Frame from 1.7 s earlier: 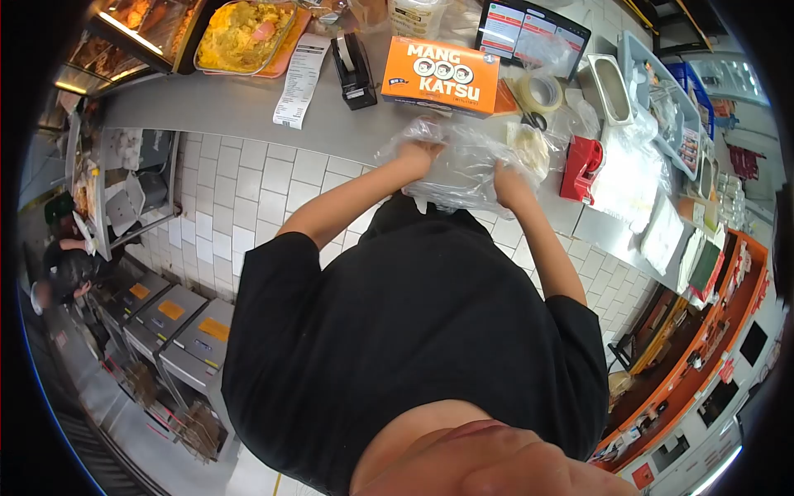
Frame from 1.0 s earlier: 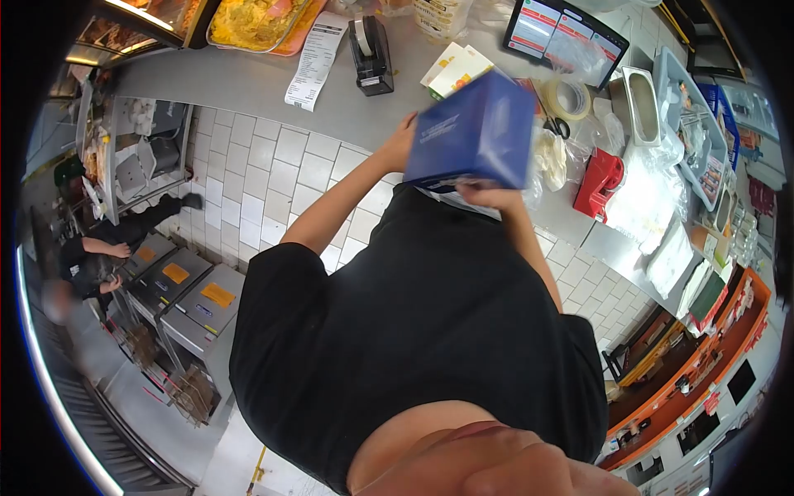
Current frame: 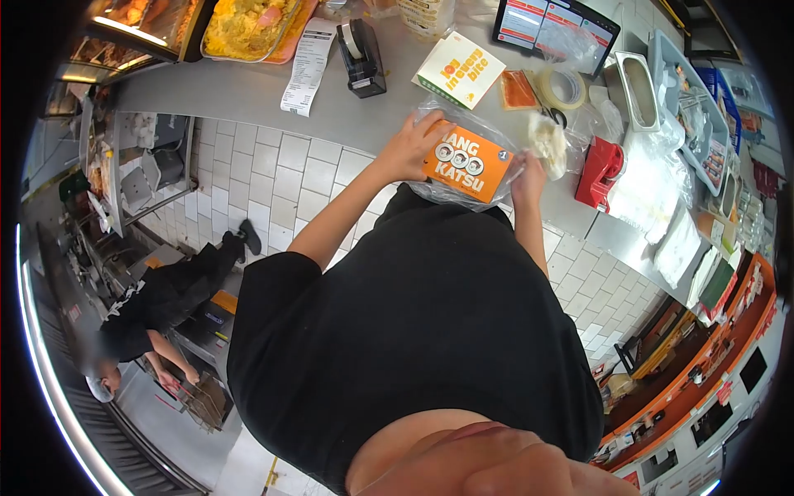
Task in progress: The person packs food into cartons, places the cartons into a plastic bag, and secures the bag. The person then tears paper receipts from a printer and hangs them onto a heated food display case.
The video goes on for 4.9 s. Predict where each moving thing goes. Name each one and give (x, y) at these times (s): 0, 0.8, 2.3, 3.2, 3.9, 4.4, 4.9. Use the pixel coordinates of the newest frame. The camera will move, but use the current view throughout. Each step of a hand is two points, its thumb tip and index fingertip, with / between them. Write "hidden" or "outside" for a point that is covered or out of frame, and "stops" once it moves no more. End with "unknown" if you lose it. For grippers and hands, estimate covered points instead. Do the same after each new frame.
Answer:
orange and blue Mang Katsu box: (468, 162) (452, 153) stops
white food carton with yellow lettering: (459, 71) (446, 126) hidden hidden hidden hidden hidden
clear plastic bag: (469, 171) (415, 177) (355, 115) (571, 131) (596, 126) (595, 128) (605, 121)
small clear plastic packet: hidden hidden hidden (665, 78) (659, 73) (668, 77) (749, 150)
left hand: (434, 171)/(453, 126) (409, 140)/(417, 111) (380, 107)/(371, 80) (425, 126)/(400, 71) (460, 153)/(439, 94) (460, 156)/(434, 100) (455, 145)/(426, 86)
right hand: (526, 154)/(522, 152) (452, 158)/(449, 93) (577, 212)/(592, 195) (662, 91)/(664, 91) (662, 90)/(667, 89) (681, 89)/(677, 95) (758, 155)/(757, 155)

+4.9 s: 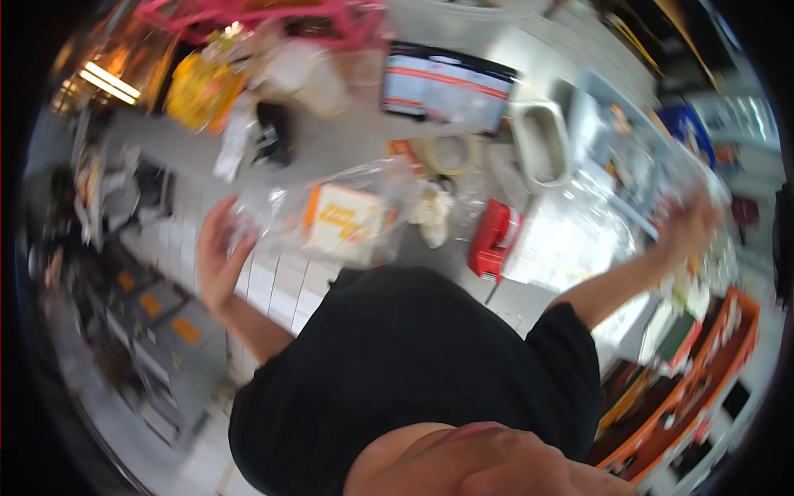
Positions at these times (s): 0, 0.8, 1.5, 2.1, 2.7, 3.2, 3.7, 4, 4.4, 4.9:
orange and blue Mang Katsu box: (345, 219) (345, 219) (345, 219) (345, 219) (330, 300) (367, 87) (350, 206) (356, 200) (362, 195) (362, 195)
white food carton with yellow lettering: hidden hidden hidden hidden (268, 353) (372, 219) hidden hidden hidden hidden
white food carton with yellow lettering: (345, 223) (345, 223) (345, 223) (345, 223) (309, 409) (551, 410) (379, 239) (334, 220) stops
clear plastic bag: (329, 217) (231, 247) (312, 236) (316, 214) (266, 340) (369, 202) (348, 241) (336, 223) (337, 199) (332, 203)
left hand: (252, 239)/(232, 196) (213, 232)/(204, 182) (258, 250)/(249, 174) (346, 254)/(343, 249) (226, 233)/(262, 209) (407, 198)/(445, 184) (294, 157)/(341, 170) (320, 214)/(318, 200) (315, 194)/(312, 184) (311, 198)/(305, 187)
right hand: (699, 192)/(700, 191) (255, 224)/(255, 213) (368, 266)/(391, 215) (335, 224)/(323, 191) (292, 444)/(321, 426) unknown

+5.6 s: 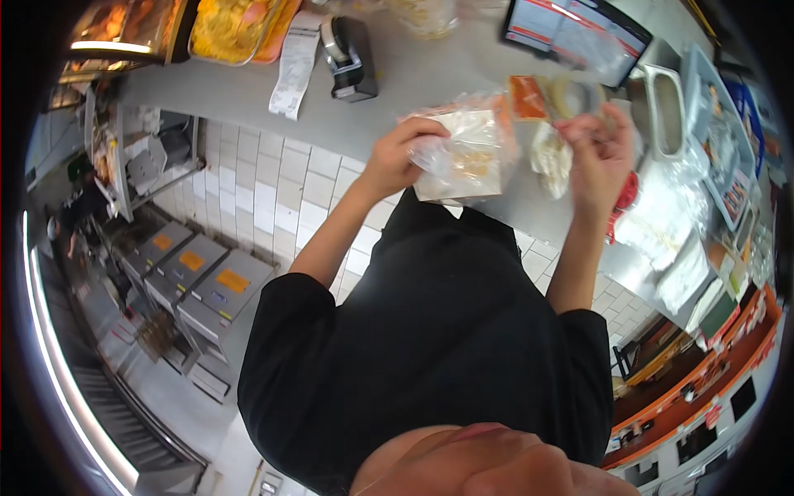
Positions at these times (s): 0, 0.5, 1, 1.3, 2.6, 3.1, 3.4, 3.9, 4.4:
clear plastic bag: (462, 151) (470, 158) (465, 167) (466, 168) hidden hidden hidden (450, 173) (480, 144)
thin white zip tie: (571, 124) (471, 156) (454, 153) (454, 151) hidden hidden hidden hidden hidden
left hand: (441, 158)/(445, 142) (439, 145)/(442, 126) (459, 127)/(455, 127) (456, 127)/(454, 127) unknown
right hand: (571, 129)/(596, 106) (487, 156)/(481, 143) (483, 165)/(464, 150) (466, 152)/(468, 149) unknown

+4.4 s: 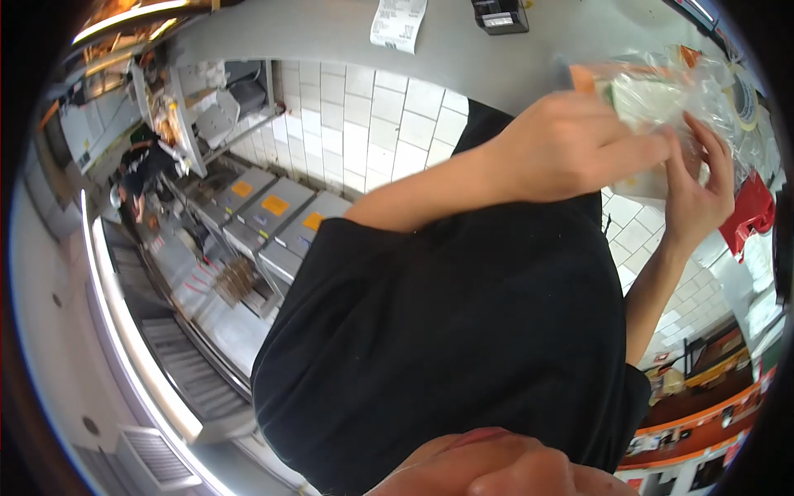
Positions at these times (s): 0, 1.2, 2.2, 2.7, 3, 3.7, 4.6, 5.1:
orange and blue Mang Katsu box: (595, 87) (595, 87) (595, 87) (595, 87) (595, 87) hidden (699, 364) hidden
white food carton with yellow lettering: (651, 124) (651, 124) (651, 124) (651, 124) (651, 124) (655, 124) (735, 378) (729, 421)
clear plastic bag: (651, 118) (653, 143) (653, 143) (653, 143) (653, 143) (632, 91) (702, 341) (746, 359)
printed order receipt: (398, 22) (472, 94) (605, 133) (605, 133) (605, 133) (601, 116) (717, 397) (713, 437)
strip of clear tape: hidden hidden hidden (490, 24) (494, 120) hidden hidden hidden
left hand: (608, 141)/(637, 134) (468, 94)/(496, 78) (609, 54)/(608, 34) (477, 60)/(504, 39) (505, 53)/(511, 57) (591, 54)/(602, 46) unknown
right hand: (674, 131)/(691, 120) (489, 163)/(486, 177) (563, 175)/(565, 184) (485, 38)/(497, 22) (488, 173)/(489, 168) (625, 184)/(673, 190) (689, 374)/(701, 378) (733, 420)/(739, 409)

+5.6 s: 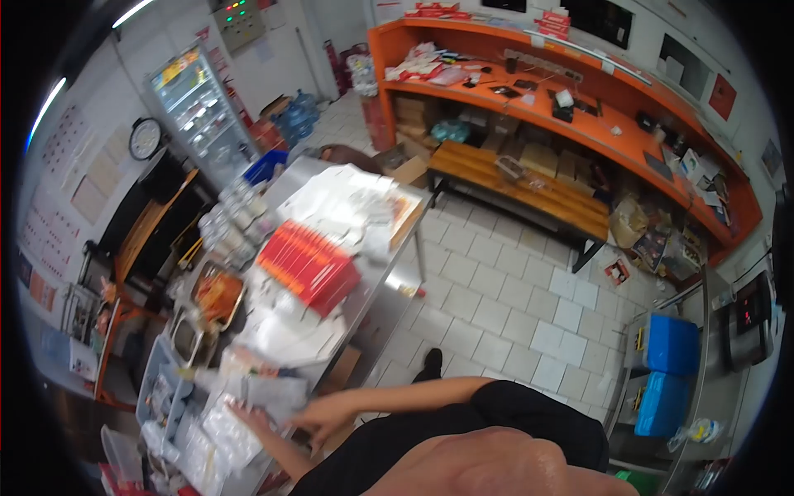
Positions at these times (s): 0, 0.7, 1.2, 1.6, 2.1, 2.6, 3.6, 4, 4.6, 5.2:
white food carton with yellow lettering: (330, 340) (468, 147) hidden hidden hidden hidden hidden hidden hidden hidden
clear plastic bag: (258, 387) (387, 221) (387, 221) (387, 221) (387, 221) (387, 221) hidden hidden hidden hidden
curled receipt with QR code: (564, 99) (564, 99) (564, 99) (567, 85) (607, 174) (595, 107) (583, 65) (586, 83) (584, 84) (560, 66)
left hand: (230, 401)/(236, 394) (541, 153)/(539, 137) (528, 147)/(524, 140) (554, 118)/(552, 114) (559, 109)/(559, 97) (591, 99)/(596, 104) (577, 48)/(572, 42) (597, 79)/(593, 81) (596, 85)/(598, 90) (565, 61)/(566, 63)
right hand: (314, 437)/(288, 417) (601, 234)/(604, 234) (573, 125)/(579, 122) (567, 88)/(566, 87) (620, 175)/(623, 178) (597, 105)/(597, 105) (595, 86)/(593, 87) (595, 84)/(596, 87) (596, 81)/(597, 81) (601, 93)/(599, 94)

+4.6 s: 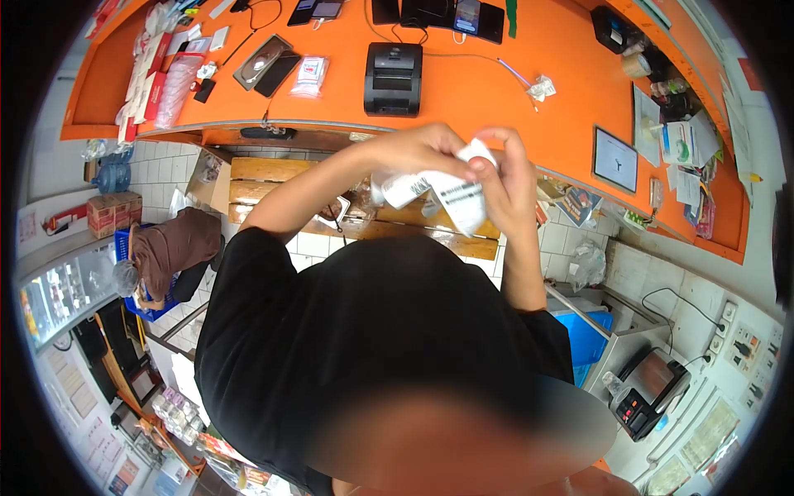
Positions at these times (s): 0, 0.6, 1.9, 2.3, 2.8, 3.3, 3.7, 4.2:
long receipt with QR code: (462, 196) (390, 136) outside outside outside outside hidden hidden
curled receipt with QR code: (403, 188) (294, 111) (501, 64) (423, 16) (488, 45) (499, 95) (424, 114) (406, 178)
curled paper receipt: hidden hidden hidden hidden hidden (487, 146) (525, 129) (490, 213)
left hand: (465, 164)/(477, 163) (319, 52)/(330, 47) outside outside outside (504, 72)/(498, 75) (486, 81)/(477, 101) (468, 145)/(473, 150)
right hand: (466, 160)/(477, 137) (477, 207)/(470, 193) (520, 24)/(518, 26) outside (520, 5)/outside (527, 74)/(573, 29) (494, 173)/(498, 157) (495, 161)/(514, 128)

